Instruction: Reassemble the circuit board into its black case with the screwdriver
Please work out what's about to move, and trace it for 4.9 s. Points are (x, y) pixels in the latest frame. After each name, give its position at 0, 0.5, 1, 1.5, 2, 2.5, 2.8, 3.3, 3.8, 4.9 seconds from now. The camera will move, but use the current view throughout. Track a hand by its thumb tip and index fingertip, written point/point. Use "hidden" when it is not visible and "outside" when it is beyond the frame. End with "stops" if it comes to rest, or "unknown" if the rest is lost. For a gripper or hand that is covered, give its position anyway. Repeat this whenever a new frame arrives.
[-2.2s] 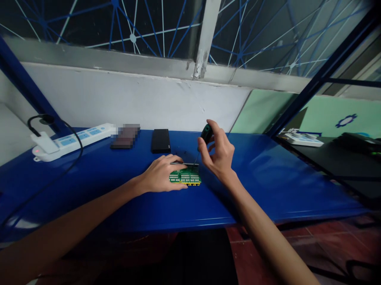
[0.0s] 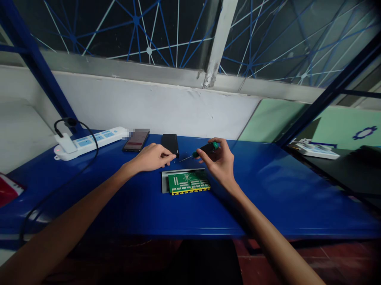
green and black screwdriver: (204, 151) (198, 154) (198, 153) (202, 150) (205, 149) (208, 147) (207, 147) (211, 146) (211, 145) (214, 149)
left hand: (175, 157)/(171, 165) (167, 160)/(173, 160) (167, 163)/(170, 163) (172, 162)/(170, 162) (174, 158)/(172, 159) (174, 156)/(173, 157) (175, 157)/(173, 158) (181, 161)/(178, 161) (183, 163)/(180, 163) (191, 197)/(193, 173)
right hand: (199, 151)/(208, 143) (192, 156)/(202, 148) (193, 156)/(203, 147) (197, 152)/(208, 144) (201, 149)/(213, 142) (203, 148)/(216, 140) (203, 148)/(215, 141) (207, 146)/(218, 134) (209, 146)/(218, 131) (207, 151)/(223, 134)

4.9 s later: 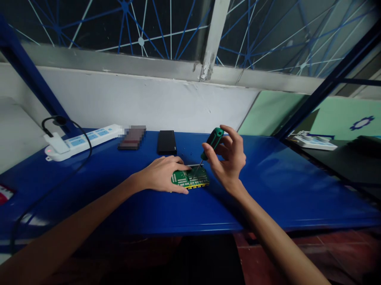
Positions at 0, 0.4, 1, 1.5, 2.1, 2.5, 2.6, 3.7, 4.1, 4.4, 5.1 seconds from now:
green and black screwdriver: (211, 143) (207, 145) (204, 149) (190, 143) (196, 144) stops
left hand: (189, 193)/(191, 169) (188, 192)/(190, 171) (185, 190)/(192, 172) (183, 187)/(192, 170) (193, 170)/(194, 167) stops
right hand: (204, 146)/(221, 127) (200, 150)/(215, 131) (198, 152)/(207, 133) (188, 140)/(185, 130) (189, 145)/(193, 127) (195, 145)/(195, 122) (193, 145)/(196, 123) (193, 146)/(196, 125) (191, 146)/(194, 125) (189, 146)/(195, 127) (194, 146)/(194, 125)

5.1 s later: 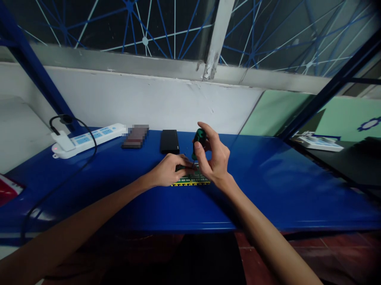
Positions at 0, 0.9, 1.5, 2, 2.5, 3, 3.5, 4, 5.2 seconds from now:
green and black screwdriver: (198, 142) (198, 141) (198, 142) (197, 141) (201, 140) (205, 137) (204, 138) (205, 136) (210, 135)
left hand: (195, 171)/(198, 174) (195, 172)/(197, 173) (195, 171)/(197, 174) (196, 169)/(196, 173) (191, 165)/(197, 167) (168, 154)/(177, 153) (173, 157)/(177, 157) (174, 156)/(175, 158) (178, 141)/(175, 148)
right hand: (198, 145)/(198, 124) (197, 145)/(201, 124) (198, 147)/(198, 126) (195, 147)/(198, 124) (196, 142)/(203, 125) (202, 135)/(212, 123) (198, 136)/(207, 126) (200, 135)/(209, 125) (208, 131)/(221, 125)

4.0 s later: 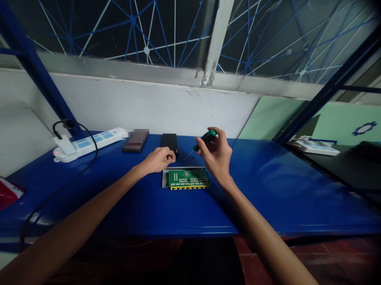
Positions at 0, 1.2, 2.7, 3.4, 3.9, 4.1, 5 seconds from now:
green and black screwdriver: (204, 141) (209, 140) (187, 133) (185, 138) (183, 138) (183, 138) (180, 140)
left hand: (174, 160)/(174, 161) (177, 146)/(175, 152) (178, 165)/(180, 164) stops
right hand: (199, 140)/(208, 130) (207, 136)/(219, 130) (180, 135)/(187, 119) (179, 139)/(185, 123) (178, 140)/(184, 124) (178, 141)/(183, 124) (177, 143)/(181, 124)

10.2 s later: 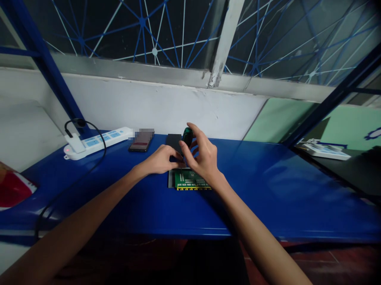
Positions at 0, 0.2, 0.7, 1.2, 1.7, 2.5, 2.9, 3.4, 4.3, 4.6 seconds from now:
green and black screwdriver: (187, 139) (188, 140) (188, 140) (189, 140) (228, 139) (216, 161) stops
green circuit board with yellow ports on metal base: (190, 179) (190, 179) (190, 179) (190, 179) (194, 179) (186, 142) (205, 137) (221, 130) (195, 147) (195, 150)
black case cover: (174, 142) (174, 142) (174, 142) (174, 142) (174, 142) (174, 142) (174, 142) (178, 149) (182, 145) (184, 151)
left hand: (184, 166)/(185, 165) (183, 165)/(187, 167) (185, 167)/(186, 166) (184, 166)/(186, 168) (193, 195)/(198, 168) (185, 136)/(189, 142) (202, 125)/(202, 136) (194, 135)/(182, 137) (180, 139)/(186, 145) (184, 147)/(188, 147)
right hand: (185, 144)/(188, 125) (186, 144)/(187, 124) (186, 144)/(190, 124) (184, 144)/(189, 125) (223, 133)/(228, 126) (213, 140)/(216, 144) (209, 133)/(211, 148) (227, 127)/(226, 143) (201, 138)/(207, 152) (200, 141)/(207, 154)

